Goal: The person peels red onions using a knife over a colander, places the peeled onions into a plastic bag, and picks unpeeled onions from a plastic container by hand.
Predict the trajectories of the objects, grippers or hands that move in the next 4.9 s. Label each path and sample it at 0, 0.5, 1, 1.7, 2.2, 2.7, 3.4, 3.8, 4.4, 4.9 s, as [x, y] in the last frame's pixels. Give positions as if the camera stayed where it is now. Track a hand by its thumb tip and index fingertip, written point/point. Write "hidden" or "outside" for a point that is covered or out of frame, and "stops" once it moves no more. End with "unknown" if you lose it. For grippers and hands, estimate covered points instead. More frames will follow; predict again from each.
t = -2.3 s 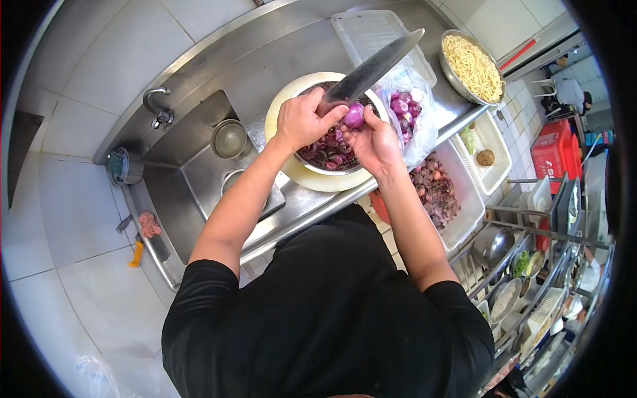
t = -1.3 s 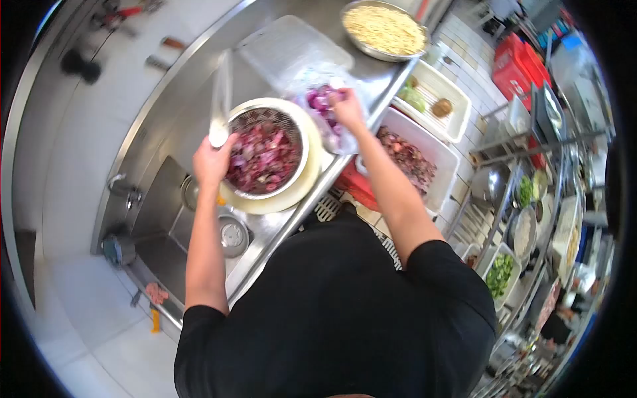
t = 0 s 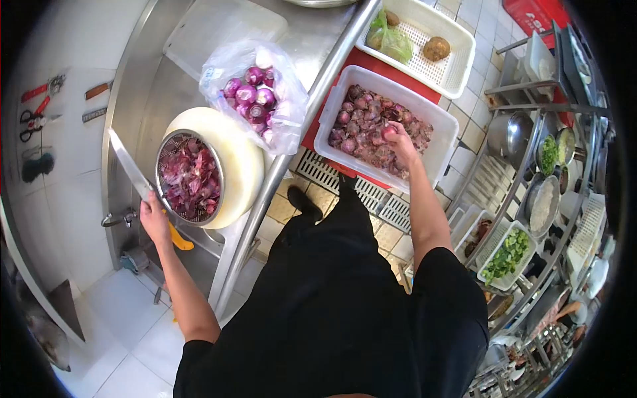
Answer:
large knife with yellow handle: [142, 186] [166, 181] [142, 187] [149, 172] [150, 174] [144, 182] [153, 177] [144, 176] [146, 176] [153, 172]
red onion: [390, 132] [209, 191] [170, 190] [167, 175] [163, 185] [169, 179] [161, 174] [157, 195] [159, 191] [163, 194]
left hand: [149, 192]/[157, 202] [186, 213]/[176, 193] [161, 212]/[155, 201] [161, 187]/[169, 191] [150, 177]/[172, 180] [153, 185]/[163, 193] [163, 190]/[158, 193] [165, 206]/[152, 186] [161, 195]/[157, 192] [163, 191]/[163, 191]
right hand: [385, 135]/[385, 123] [215, 193]/[207, 170] [166, 173]/[163, 181] [162, 170]/[164, 169] [158, 184]/[154, 169] [173, 184]/[161, 169] [161, 177]/[156, 157] [161, 201]/[154, 186] [158, 200]/[154, 177] [157, 198]/[153, 177]

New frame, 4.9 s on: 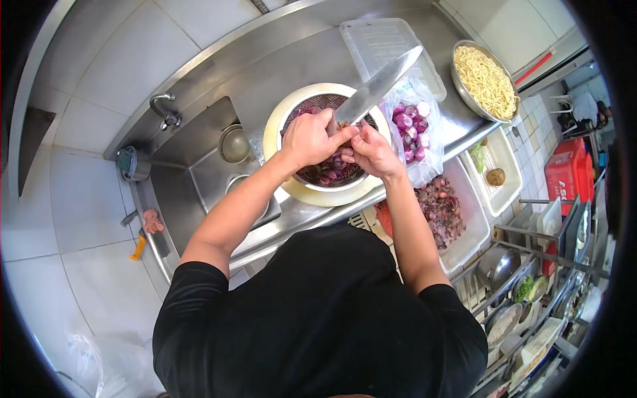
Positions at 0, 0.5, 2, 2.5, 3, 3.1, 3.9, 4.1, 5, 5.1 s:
large knife with yellow handle: [351, 109] [337, 102] [337, 101] [346, 106] [325, 96] [331, 100] [342, 111] [347, 118] [326, 104] [328, 102]
red onion: [349, 134] [352, 126] [355, 127] [351, 129] [356, 120] [354, 123] [349, 141] [352, 144] [341, 136] [343, 131]
left hand: [355, 132]/[328, 131] [342, 122]/[333, 127] [342, 134]/[310, 113] [343, 124]/[315, 117] [337, 125]/[305, 109] [342, 129]/[307, 112] [338, 140]/[315, 120] [337, 142]/[319, 123] [329, 121]/[313, 123] [330, 120]/[313, 123]
right hand: [353, 133]/[342, 112] [357, 131]/[353, 106] [374, 117]/[351, 115] [357, 115]/[346, 119] [371, 110]/[356, 110] [368, 111]/[354, 113] [353, 123]/[346, 128] [351, 126]/[347, 128] [347, 122]/[335, 126] [350, 117]/[338, 122]

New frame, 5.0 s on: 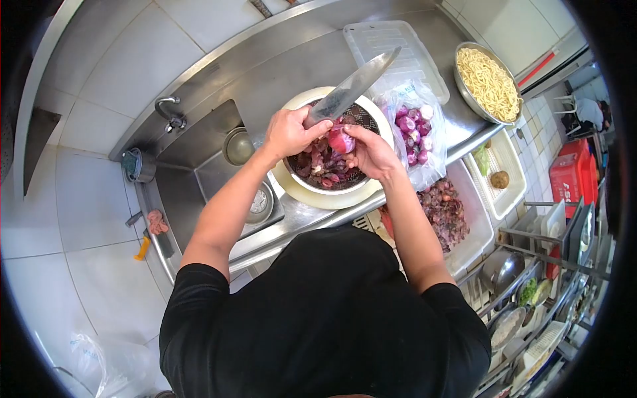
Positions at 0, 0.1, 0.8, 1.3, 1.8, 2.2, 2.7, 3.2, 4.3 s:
large knife with yellow handle: [327, 107] [330, 106] [329, 106] [330, 110] [340, 110] [365, 118] [364, 115] [340, 106] [362, 115]
red onion: [342, 139] [345, 134] [355, 132] [369, 122] [371, 133] [369, 140] [368, 138] [371, 126] [369, 139]
left hand: [331, 125]/[315, 126] [332, 124]/[316, 127] [337, 142]/[307, 120] [331, 128]/[320, 129] [350, 144]/[333, 121] [364, 152]/[340, 128] [365, 143]/[340, 129] [345, 130]/[339, 122] [360, 141]/[349, 127]
right hand: [348, 126]/[337, 129] [351, 120]/[340, 126] [373, 131]/[351, 114] [382, 122]/[367, 107] [395, 127]/[364, 115] [391, 130]/[366, 127] [390, 131]/[366, 123] [392, 119]/[367, 111] [386, 124]/[367, 122]

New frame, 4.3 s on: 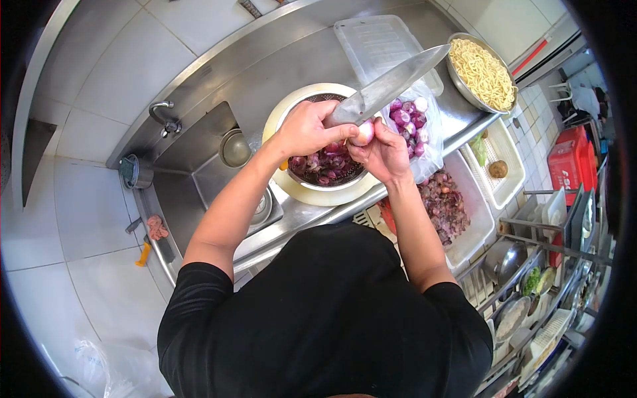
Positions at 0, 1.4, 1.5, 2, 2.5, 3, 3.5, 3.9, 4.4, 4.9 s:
large knife with yellow handle: [354, 108] [300, 100] [298, 101] [327, 99] [328, 103] [354, 110] [351, 106] [354, 106] [313, 104] [343, 103]
red onion: [362, 132] [372, 121] [374, 121] [367, 126] [371, 128] [365, 136] [364, 133] [365, 128] [376, 120] [362, 125]
left hand: [353, 135]/[343, 122] [296, 105]/[292, 110] [310, 115]/[291, 114] [334, 123]/[316, 109] [333, 120]/[313, 115] [362, 141]/[343, 126] [355, 135]/[346, 113] [357, 134]/[350, 122] [325, 128]/[310, 120] [354, 124]/[343, 117]
right hand: [379, 117]/[360, 116] [391, 117]/[369, 107] [392, 118]/[370, 111] [384, 120]/[357, 114] [389, 123]/[361, 117] [380, 128]/[362, 131] [382, 124]/[357, 126] [382, 119]/[362, 112] [393, 114]/[375, 111] [380, 120]/[366, 112]

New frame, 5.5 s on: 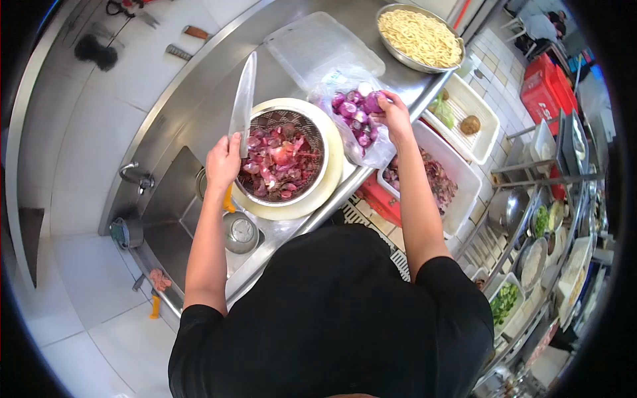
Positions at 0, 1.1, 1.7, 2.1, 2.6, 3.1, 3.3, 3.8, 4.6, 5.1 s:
large knife with yellow handle: [239, 129] [245, 136] [277, 146] [258, 144] [237, 152] [248, 142] [255, 139] [265, 130] [261, 133] [275, 145]
red onion: hidden hidden [379, 145] [272, 172] [256, 165] [263, 157] [277, 152] [281, 151] [275, 148] [293, 152]
left hand: [238, 134]/[231, 151] [251, 151]/[245, 156] [296, 175]/[282, 159] [274, 187]/[253, 162] [253, 182]/[235, 171] [266, 164]/[254, 160] [273, 162]/[256, 161] [281, 154]/[261, 150] [270, 151]/[267, 157] [272, 146]/[289, 157]
right hand: [376, 95]/[376, 93] [389, 183]/[401, 183] [402, 141]/[374, 125] [280, 173]/[264, 155] [254, 171]/[250, 149] [258, 172]/[261, 137] [272, 158]/[267, 139] [275, 164]/[277, 132] [271, 153]/[267, 138] [286, 159]/[292, 133]

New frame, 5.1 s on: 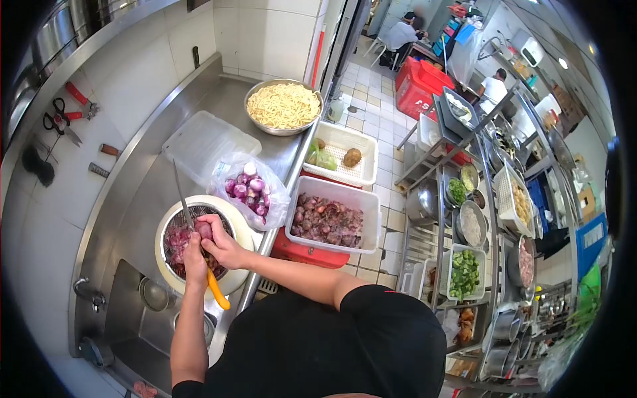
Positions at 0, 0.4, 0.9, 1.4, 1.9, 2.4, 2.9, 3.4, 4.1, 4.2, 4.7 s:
large knife with yellow handle: [192, 231] [192, 230] [192, 233] [187, 233] [187, 231] [185, 230] [194, 225] [196, 226] [199, 227] [198, 226] [173, 224]
left hand: [190, 232]/[205, 237] [196, 236]/[209, 242] [195, 240]/[204, 250] [194, 239]/[198, 247] [204, 246]/[191, 251] [206, 246]/[187, 241] [218, 248]/[186, 241] [215, 241]/[191, 244] [207, 238]/[195, 250] [206, 235]/[199, 247] [181, 225]/[185, 241]
right hand: [202, 237]/[200, 218] [203, 239]/[199, 224] [211, 237]/[199, 228] [206, 241]/[198, 235] [207, 221]/[203, 220] [219, 218]/[202, 224] [216, 212]/[201, 228] [222, 210]/[206, 223] [212, 214]/[201, 230] [216, 210]/[200, 223] [194, 220]/[189, 220]

